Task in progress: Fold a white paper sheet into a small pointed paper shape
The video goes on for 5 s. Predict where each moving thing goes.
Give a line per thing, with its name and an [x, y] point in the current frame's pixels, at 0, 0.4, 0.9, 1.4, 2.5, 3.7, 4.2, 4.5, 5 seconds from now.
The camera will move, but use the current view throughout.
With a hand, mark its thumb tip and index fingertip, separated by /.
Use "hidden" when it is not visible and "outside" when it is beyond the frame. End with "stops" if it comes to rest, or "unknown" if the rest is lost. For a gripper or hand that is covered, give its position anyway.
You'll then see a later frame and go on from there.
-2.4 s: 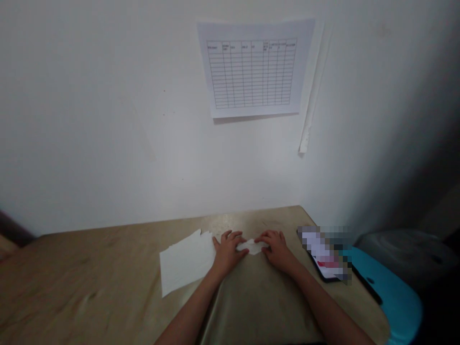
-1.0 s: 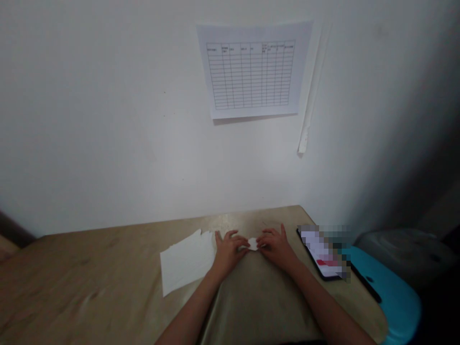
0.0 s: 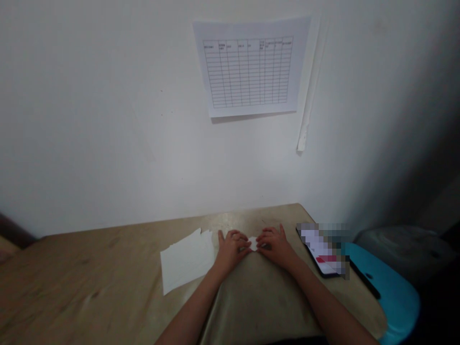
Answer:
right hand: [259, 250]/[257, 249] [259, 248]/[256, 249] [259, 244]/[257, 245] [260, 241]/[260, 244] [259, 241]/[259, 244] [258, 244]/[258, 246] [256, 244]/[259, 243] [260, 245]/[256, 240] [264, 246]/[255, 240]

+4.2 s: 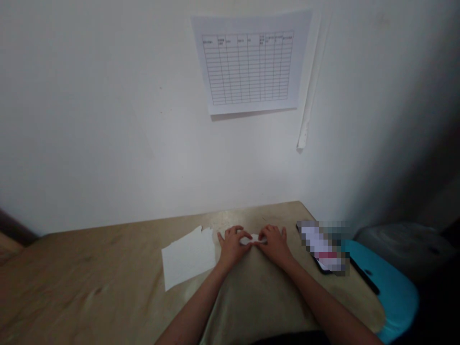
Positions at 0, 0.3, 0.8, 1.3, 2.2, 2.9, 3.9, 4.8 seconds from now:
left hand: [251, 244]/[250, 239] [249, 244]/[251, 240] [246, 246]/[250, 239] [246, 246]/[250, 240] [250, 244]/[249, 240] [245, 246]/[249, 239] [246, 242]/[243, 229] [248, 252]/[254, 235]
right hand: [257, 241]/[259, 240] [260, 242]/[257, 238] [265, 243]/[256, 237] [270, 244]/[256, 237] [259, 242]/[255, 236] [268, 242]/[257, 237] [263, 245]/[255, 245] [266, 246]/[254, 241]

